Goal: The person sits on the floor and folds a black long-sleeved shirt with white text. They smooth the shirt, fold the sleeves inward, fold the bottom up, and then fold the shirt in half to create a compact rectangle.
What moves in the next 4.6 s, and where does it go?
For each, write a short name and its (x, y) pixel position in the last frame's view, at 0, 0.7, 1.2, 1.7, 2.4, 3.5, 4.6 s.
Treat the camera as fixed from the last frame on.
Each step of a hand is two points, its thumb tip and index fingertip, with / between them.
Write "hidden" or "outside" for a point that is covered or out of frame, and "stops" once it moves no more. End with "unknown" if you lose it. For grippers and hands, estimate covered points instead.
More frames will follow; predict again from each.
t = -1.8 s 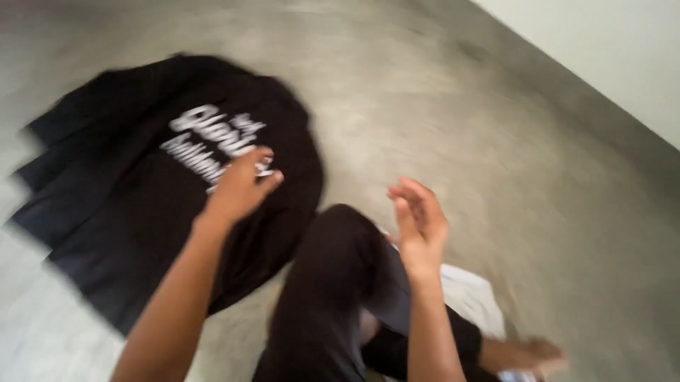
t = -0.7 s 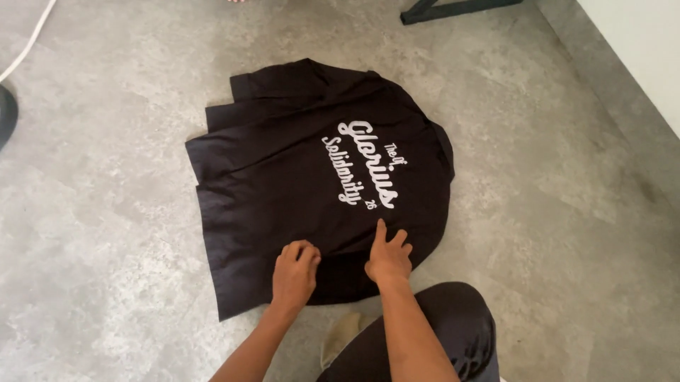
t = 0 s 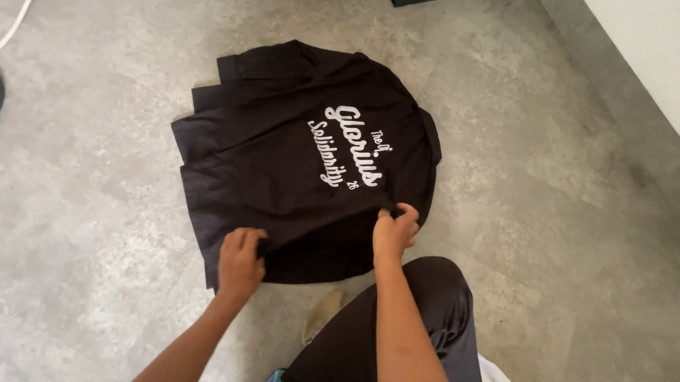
black long-sleeved shirt with white text: (308, 175) (322, 179) (327, 183) (330, 182) (317, 161) (364, 68) outside
left hand: (258, 261)/(263, 237) (212, 261)/(209, 252) (215, 280)/(214, 273) (218, 277)/(220, 284) (237, 192)/(233, 187) (333, 91)/(345, 83) (250, 26)/(259, 6)
right hand: (387, 215)/(401, 207) (399, 211)/(431, 231) (413, 222)/(430, 216) (397, 218)/(408, 195) (426, 259)/(438, 234) (401, 273)/(410, 257) (296, 54)/(305, 39)

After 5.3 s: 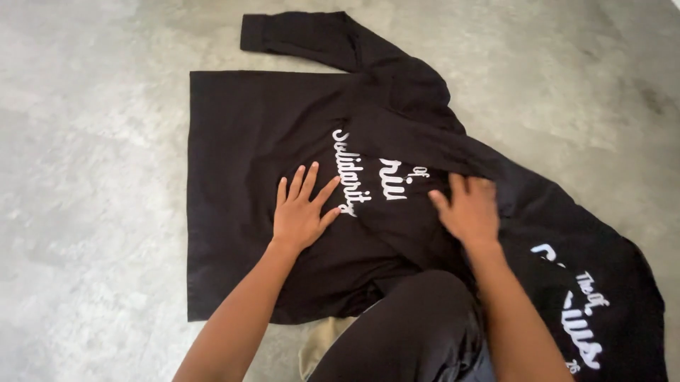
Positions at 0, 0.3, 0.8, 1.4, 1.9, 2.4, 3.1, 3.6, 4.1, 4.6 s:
black long-sleeved shirt with white text: (537, 249) (534, 250) (601, 289) (618, 327) outside outside outside outside outside outside
left hand: (340, 209)/(337, 178) (314, 224)/(309, 194) (315, 205)/(299, 182) (594, 348)/(626, 316) outside/(652, 377) (594, 341)/(583, 343) outside (611, 380)/(626, 379) (610, 373)/(617, 353) (603, 360)/(600, 361)
right hand: (435, 195)/(454, 172) (441, 199)/(455, 175) (514, 226)/(508, 217) outside outside outside outside outside outside outside

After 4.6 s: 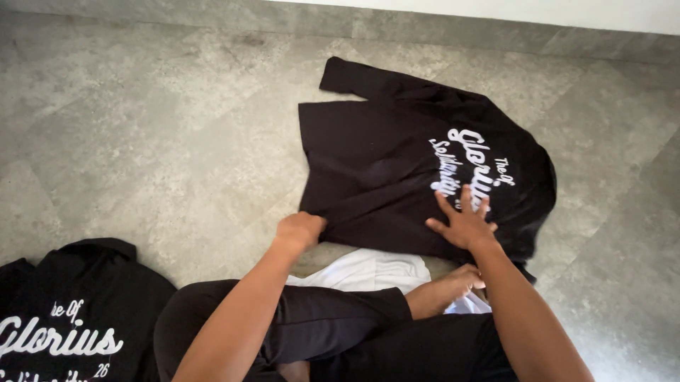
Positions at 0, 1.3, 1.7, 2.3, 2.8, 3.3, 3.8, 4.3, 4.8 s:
black long-sleeved shirt with white text: (423, 175) (394, 167) (395, 169) (389, 175) (383, 176) (380, 170) (378, 175) (377, 172) (376, 166)
left hand: (313, 237)/(320, 232) (279, 226)/(277, 212) (273, 218)/(270, 206) (264, 220)/(258, 215) (258, 215)/(256, 207) (254, 210)/(245, 204) (259, 205)/(253, 198) (259, 200)/(258, 193) (258, 197)/(252, 187)
right hand: (427, 219)/(438, 194) (508, 214)/(516, 194) (464, 251)/(495, 189) (495, 219)/(491, 194) (482, 207)/(478, 193) (463, 241)/(482, 201) (468, 224)/(483, 214) (473, 217)/(475, 191) (467, 204)/(485, 177)

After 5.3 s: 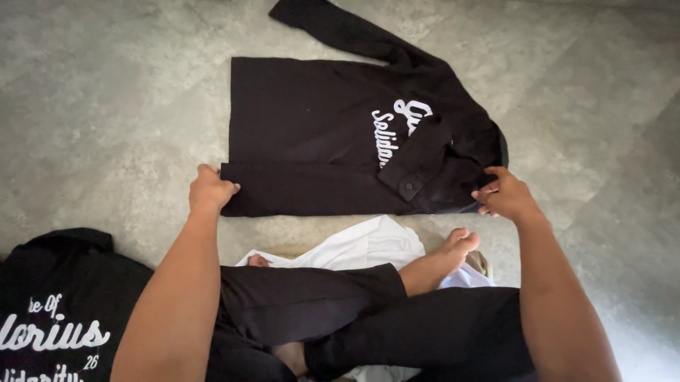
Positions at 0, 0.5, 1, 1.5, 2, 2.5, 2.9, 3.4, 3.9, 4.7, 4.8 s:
black long-sleeved shirt with white text: (361, 139) (364, 142) (362, 140) (360, 136) (359, 133) (366, 138) (371, 139) (378, 139) (374, 140) (362, 144) (358, 147)
left hand: (239, 186)/(215, 175) (226, 206)/(216, 193) (235, 167)/(227, 164) (226, 163)/(223, 163) (232, 160)/(217, 155) (356, 209)/(356, 171) (428, 240)/(438, 213) (442, 243)/(446, 205) (403, 239)/(402, 197) (300, 195)/(255, 168) (296, 199)/(250, 172)
right hand: (475, 197)/(487, 174) (485, 203)/(489, 196) (470, 155)/(482, 157) (473, 159)/(468, 149) (474, 149)/(483, 133) (496, 203)/(499, 192) (484, 208)/(489, 181) (483, 197)/(488, 176) (481, 200)/(485, 186) (474, 205)/(481, 190) (472, 210)/(478, 195)

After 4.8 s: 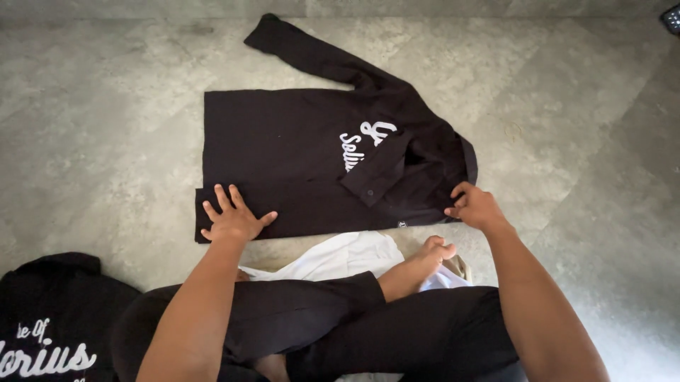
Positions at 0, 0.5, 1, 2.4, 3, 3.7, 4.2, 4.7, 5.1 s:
black long-sleeved shirt with white text: (335, 160) (350, 166) (348, 165) (340, 162) (339, 161) (341, 162) (343, 160) (369, 162) (369, 160)
left hand: (275, 213)/(230, 189) (282, 213)/(268, 182) (278, 208)/(265, 180) (293, 203)/(277, 181) (277, 186)/(272, 184) (331, 218)/(307, 179) (287, 200)/(253, 177) (291, 202)/(270, 181) (269, 202)/(249, 181)
right hand: (447, 215)/(452, 199) (462, 219)/(468, 207) (461, 219)/(469, 208) (436, 205)/(444, 197) (439, 197)/(444, 192) (460, 223)/(465, 222) (460, 219)/(468, 219) (495, 216)/(504, 209) (428, 220)/(426, 214)

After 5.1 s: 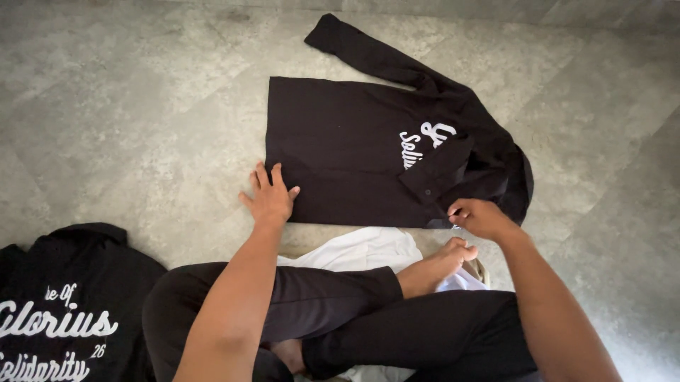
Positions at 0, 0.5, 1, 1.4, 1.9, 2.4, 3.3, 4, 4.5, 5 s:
black long-sleeved shirt with white text: (396, 155) (393, 154) (362, 148) stops
left hand: (295, 188)/(277, 166) (340, 209)/(337, 200) (287, 196)/(274, 178) (375, 199)/(365, 171) (360, 171)/(346, 164) (253, 166)/(248, 153) (247, 187)/(229, 169) (262, 175)/(236, 153) (307, 197)/(280, 163) (306, 197)/(281, 163)
right hand: (452, 219)/(449, 213) (442, 221)/(446, 214) (415, 213)/(412, 203) (413, 215)/(406, 196) (410, 218)/(406, 188) (405, 224)/(405, 199) (448, 214)/(454, 199) (411, 211)/(420, 209) (402, 213)/(418, 208) (441, 211)/(450, 210)

